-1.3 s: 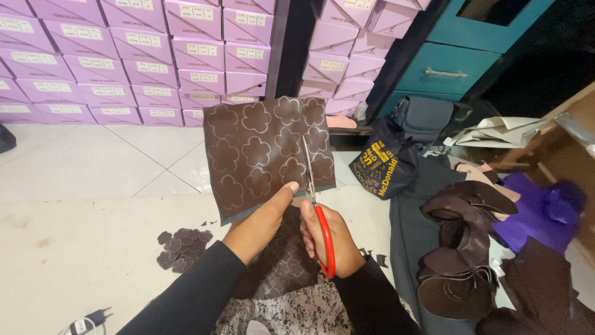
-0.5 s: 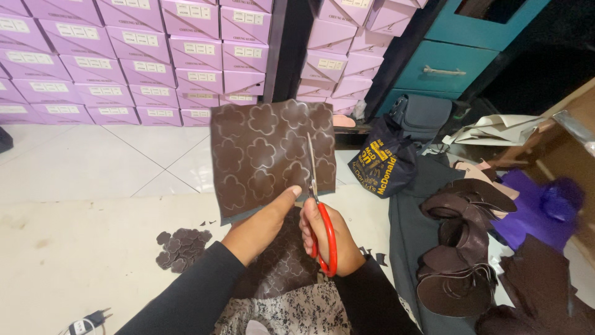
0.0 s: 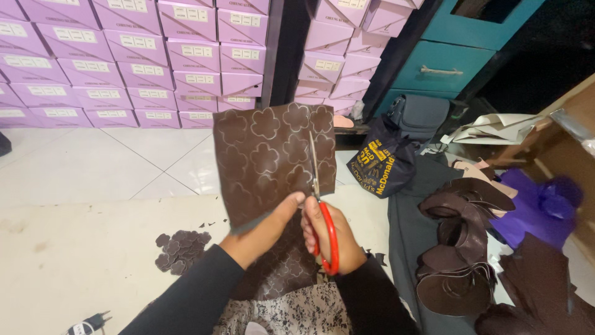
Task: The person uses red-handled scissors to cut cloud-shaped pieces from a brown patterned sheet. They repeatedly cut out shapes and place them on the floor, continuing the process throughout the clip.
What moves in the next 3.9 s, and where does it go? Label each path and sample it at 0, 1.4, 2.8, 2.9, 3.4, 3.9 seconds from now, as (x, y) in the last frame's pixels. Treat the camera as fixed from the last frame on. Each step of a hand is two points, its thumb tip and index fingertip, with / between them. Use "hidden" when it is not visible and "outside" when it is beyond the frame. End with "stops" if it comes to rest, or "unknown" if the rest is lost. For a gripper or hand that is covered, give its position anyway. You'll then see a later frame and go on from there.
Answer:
red-handled scissors: (319, 201) (309, 203) (303, 205) (303, 206) (303, 205) (299, 204)
left hand: (297, 198)/(303, 203) (282, 167)/(285, 165) (275, 162)/(279, 160) (277, 166)/(280, 162) (282, 170)/(282, 163) (273, 165)/(273, 157)
right hand: (312, 199)/(306, 222) (303, 201)/(302, 227) (296, 205)/(294, 230) (296, 204)/(295, 230) (297, 206)/(290, 228) (293, 205)/(297, 232)

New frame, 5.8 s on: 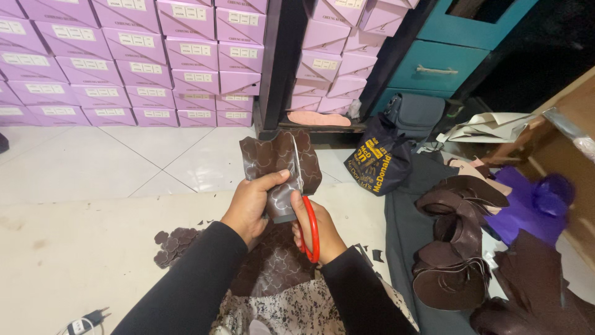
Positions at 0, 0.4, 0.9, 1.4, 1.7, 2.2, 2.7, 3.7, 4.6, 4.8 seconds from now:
red-handled scissors: (304, 195) (321, 191) (315, 202) (307, 211) (311, 212) (308, 212) stops
brown patterned sheet: (281, 169) (285, 167) (281, 177) (272, 202) (279, 198) (276, 210) (275, 210) (273, 214) (269, 223) (268, 225)
left hand: (283, 174)/(286, 174) (261, 161)/(272, 151) (262, 161)/(238, 132) (272, 166)/(271, 163) (281, 171)/(288, 170) (283, 176)/(284, 179) (280, 171)/(284, 171) (278, 172)/(282, 178) (280, 179)/(280, 189) (281, 178)/(282, 187)
right hand: (295, 192)/(290, 217) (315, 186)/(311, 214) (306, 205)/(320, 227) (303, 211)/(307, 240) (310, 212)/(311, 241) (303, 213)/(307, 241) (301, 211)/(308, 238) (300, 211)/(308, 236) stops

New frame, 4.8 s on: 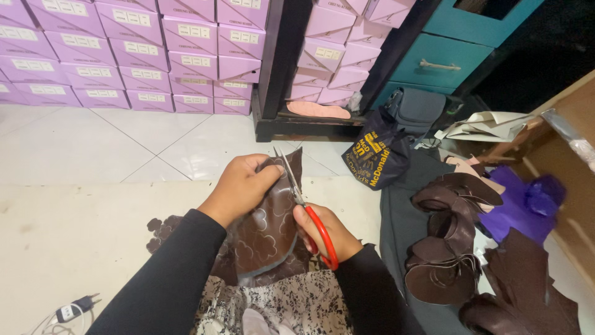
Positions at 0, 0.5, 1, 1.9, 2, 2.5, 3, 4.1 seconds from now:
right hand: (298, 208)/(302, 229) (300, 207)/(298, 231) (297, 210)/(296, 228) (299, 210)/(296, 228) (297, 210)/(295, 228) (293, 207)/(287, 228) (293, 206)/(294, 231) (294, 200)/(288, 229)

